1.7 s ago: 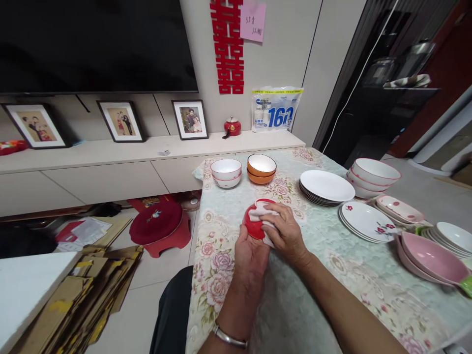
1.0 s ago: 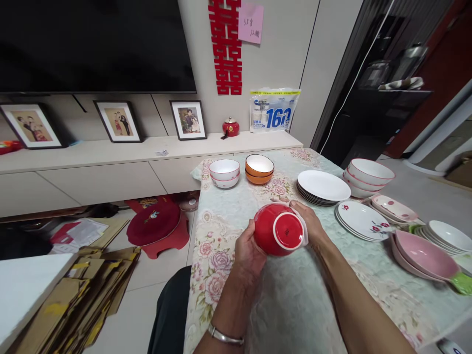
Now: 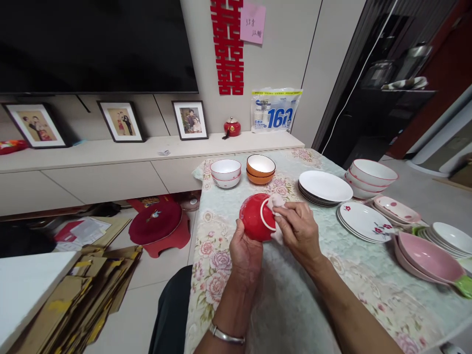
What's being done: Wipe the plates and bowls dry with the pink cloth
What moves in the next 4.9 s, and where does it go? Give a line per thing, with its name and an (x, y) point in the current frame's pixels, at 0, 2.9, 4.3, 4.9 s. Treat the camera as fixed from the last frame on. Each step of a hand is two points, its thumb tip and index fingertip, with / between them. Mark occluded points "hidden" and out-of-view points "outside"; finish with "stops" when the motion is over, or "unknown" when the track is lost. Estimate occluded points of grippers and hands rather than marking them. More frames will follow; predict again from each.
red bowl with white inside: (258, 217) (318, 150) (314, 162) (323, 165)
pink cloth: (277, 211) (285, 246) stops
left hand: (241, 217)/(248, 205) (268, 217)/(270, 216) (272, 216)/(271, 217) (272, 216)/(272, 217)
right hand: (279, 216)/(272, 210) (319, 157)/(317, 158) (307, 160)/(304, 161) (260, 175)/(261, 178)

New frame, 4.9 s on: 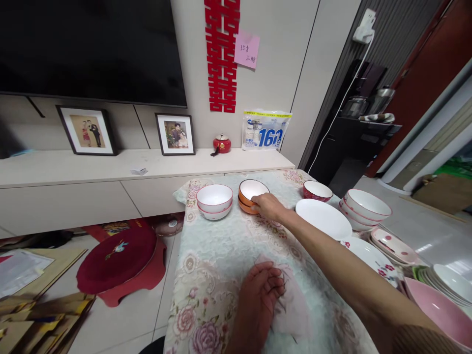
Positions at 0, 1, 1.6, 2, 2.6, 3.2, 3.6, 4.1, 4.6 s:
pink cloth: (290, 303) (290, 303) (291, 286) (275, 259) (277, 271) (267, 290) (274, 281) (272, 288) (272, 290)
orange bowl with white inside: (253, 192) (256, 259) (250, 259) (265, 266) (274, 269) (263, 266) stops
left hand: (275, 269)/(273, 267) (248, 261)/(243, 244) (241, 265)/(230, 245) (266, 273)/(246, 242) (284, 284)/(256, 246) (253, 265)/(242, 246) (262, 270)/(249, 246) (261, 270)/(243, 244) (253, 267)/(244, 245)
right hand: (255, 206)/(256, 210) (269, 277)/(263, 275) (285, 264)/(278, 255) (287, 259)/(281, 240) (270, 283)/(265, 283) (268, 306)/(254, 304) (263, 296)/(259, 292) (264, 295)/(258, 298) (271, 294)/(259, 297)

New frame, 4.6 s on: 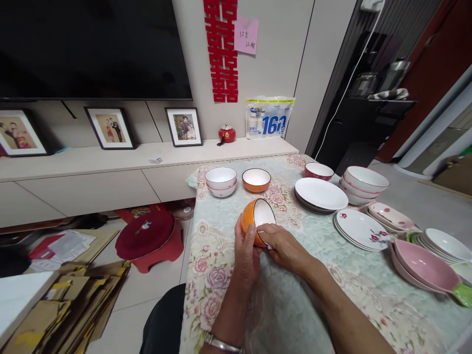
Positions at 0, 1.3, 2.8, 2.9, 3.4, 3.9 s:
pink cloth: (268, 244) (268, 246) (274, 233) (272, 235) (278, 233) (268, 245)
left hand: (250, 223)/(245, 212) (246, 223)/(251, 213) (259, 228)/(248, 209) (256, 227)/(247, 209) (263, 229)/(252, 209) (253, 226)/(246, 212)
right hand: (267, 246)/(256, 248) (267, 249)/(257, 248) (259, 243)/(259, 239) (259, 248)/(255, 240) (261, 237)/(259, 234) (264, 247)/(258, 248)

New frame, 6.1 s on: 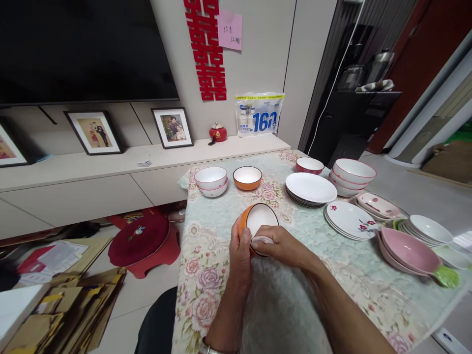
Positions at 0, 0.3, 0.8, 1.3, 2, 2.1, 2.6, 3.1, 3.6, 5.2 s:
pink cloth: (262, 241) (266, 223) (269, 212) (259, 238) (294, 225) (297, 227) (297, 219) (274, 217) (273, 211) (248, 223)
orange bowl with white inside: hidden (257, 229) (257, 228) (247, 220) (266, 227) (267, 231) (274, 239) (269, 238) (274, 236) (266, 218)
right hand: (255, 244)/(261, 255) (270, 225)/(264, 226) (274, 213)/(272, 211) (248, 242)/(242, 241) (279, 223)/(273, 216) (284, 223)/(277, 217) (286, 215)/(281, 206) (286, 216)/(270, 207) (279, 207)/(275, 207) (254, 241)/(240, 234)

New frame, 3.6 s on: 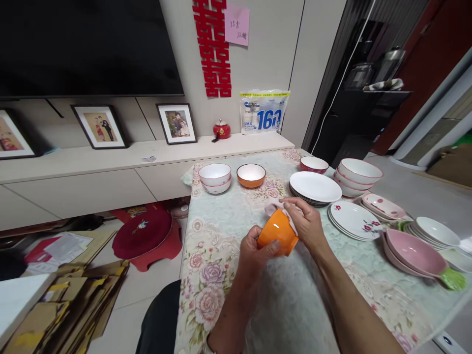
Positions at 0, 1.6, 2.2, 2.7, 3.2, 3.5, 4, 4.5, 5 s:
pink cloth: (277, 208) (252, 219) (278, 208) (271, 215) (288, 223) (261, 221) (289, 230) (249, 218) (293, 226)
orange bowl with white inside: (277, 233) (270, 215) (271, 232) (271, 238) (272, 242) (263, 243) (266, 231) (257, 237) (270, 231)
left hand: (278, 242)/(265, 243) (266, 233)/(263, 237) (266, 234)/(265, 239) (264, 239)/(264, 242) (267, 236)/(264, 241) (263, 233)/(263, 237) (255, 230)/(256, 236) (257, 229)/(256, 234) (253, 229)/(251, 237)
right hand: (283, 205)/(279, 204) (258, 238)/(244, 230) (283, 206)/(277, 202) (278, 213)/(269, 210) (283, 209)/(282, 217) (269, 225)/(261, 220) (281, 204)/(274, 208) (259, 229)/(248, 216) (284, 202)/(278, 207)

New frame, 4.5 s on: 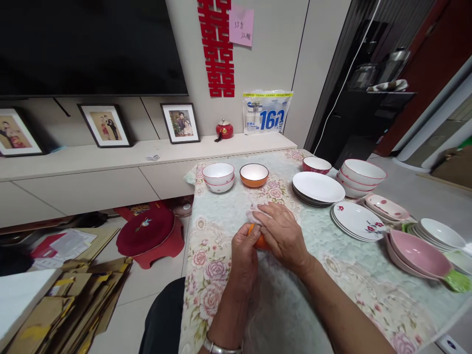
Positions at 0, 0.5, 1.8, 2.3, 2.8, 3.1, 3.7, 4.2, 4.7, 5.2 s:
pink cloth: (254, 216) (298, 225) (285, 216) (273, 208) (299, 228) (275, 216) (295, 229) (301, 231) (255, 215) (275, 205)
orange bowl with white inside: (262, 235) (275, 230) (271, 228) (270, 232) (278, 235) (275, 241) (276, 236) (281, 241) (273, 234) (266, 227)
left hand: (262, 227)/(261, 233) (258, 228)/(256, 235) (260, 226)/(261, 231) (266, 230)/(265, 237) (260, 226)/(257, 240) (268, 231)/(266, 242) (264, 231)/(261, 243) (268, 230)/(264, 243) (259, 227)/(256, 238) (253, 226)/(251, 233)
right hand: (264, 228)/(254, 214) (288, 202)/(282, 206) (287, 206)/(278, 202) (281, 213)/(272, 202) (288, 203)/(286, 212) (284, 215)/(277, 214) (285, 206)/(280, 209) (288, 203)/(293, 215) (256, 231)/(248, 216) (284, 208)/(274, 203)

